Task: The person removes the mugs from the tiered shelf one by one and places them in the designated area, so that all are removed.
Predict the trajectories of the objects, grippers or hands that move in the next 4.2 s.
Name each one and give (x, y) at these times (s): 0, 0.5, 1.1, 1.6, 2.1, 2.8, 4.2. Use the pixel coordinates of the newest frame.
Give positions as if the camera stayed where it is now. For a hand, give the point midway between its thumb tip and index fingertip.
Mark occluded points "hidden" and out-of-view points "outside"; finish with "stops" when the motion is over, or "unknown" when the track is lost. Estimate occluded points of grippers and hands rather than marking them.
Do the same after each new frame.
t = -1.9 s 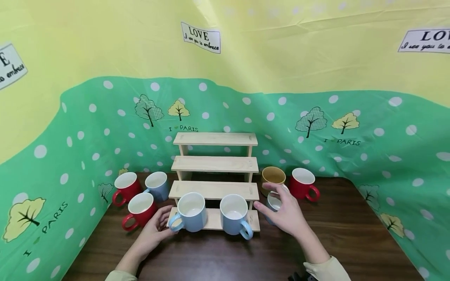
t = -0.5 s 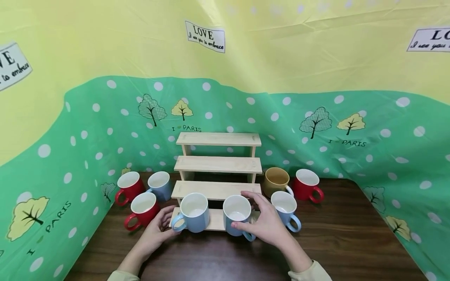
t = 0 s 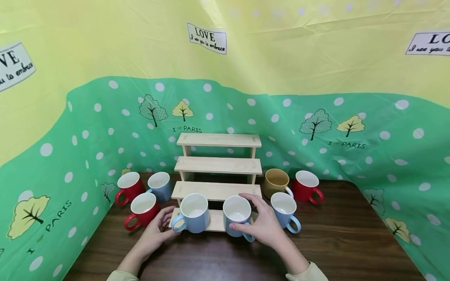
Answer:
light blue mug: (237, 216) (237, 216) (238, 217) (249, 210) (272, 200) (309, 193) (319, 209)
right hand: (241, 211) (241, 210) (241, 211) (253, 203) (277, 192) (319, 185) (327, 201)

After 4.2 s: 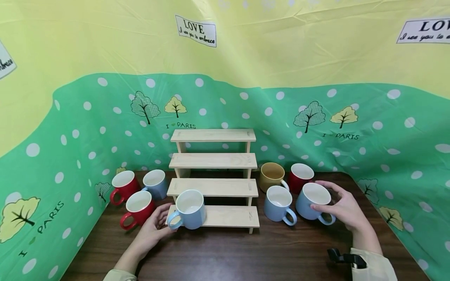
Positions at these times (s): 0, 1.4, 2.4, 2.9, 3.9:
right hand: (322, 193) (321, 198) (320, 181) (292, 187) (259, 216)

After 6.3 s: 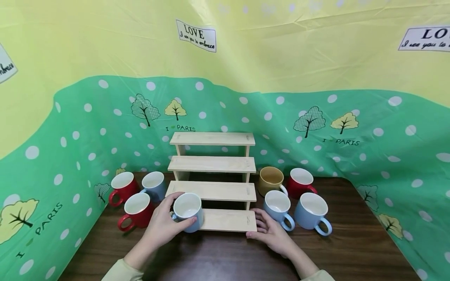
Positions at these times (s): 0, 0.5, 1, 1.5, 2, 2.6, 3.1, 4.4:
light blue mug: (188, 212) (187, 210) (184, 205) (163, 191) (133, 178) (108, 178) (102, 189) (105, 213)
left hand: (196, 207) (195, 204) (191, 198) (169, 185) (136, 171) (109, 171) (103, 183) (108, 206)

